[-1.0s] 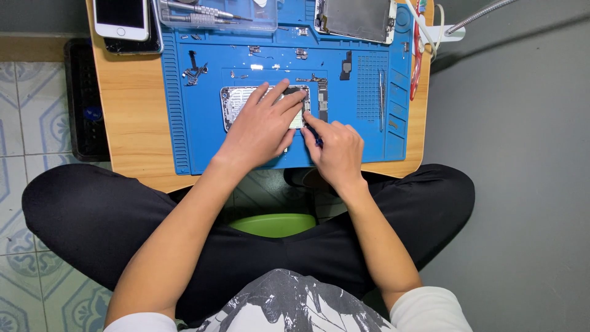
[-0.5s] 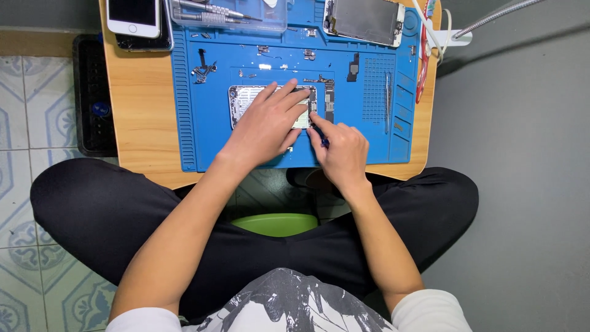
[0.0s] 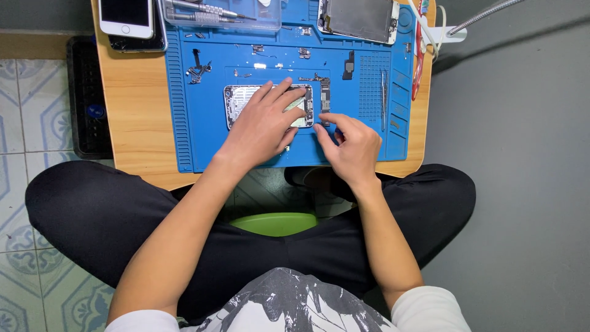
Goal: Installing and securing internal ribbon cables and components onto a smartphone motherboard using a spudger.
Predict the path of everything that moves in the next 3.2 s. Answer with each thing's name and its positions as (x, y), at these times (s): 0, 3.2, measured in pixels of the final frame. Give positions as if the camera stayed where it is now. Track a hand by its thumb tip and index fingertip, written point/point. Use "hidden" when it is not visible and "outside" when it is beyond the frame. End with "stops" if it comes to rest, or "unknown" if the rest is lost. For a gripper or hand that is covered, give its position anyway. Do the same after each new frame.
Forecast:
dark blue spudger tool: (338, 136) (262, 26)
left hand: (295, 129)/(302, 116) outside
right hand: (319, 125)/(320, 117) (269, 37)/(265, 21)

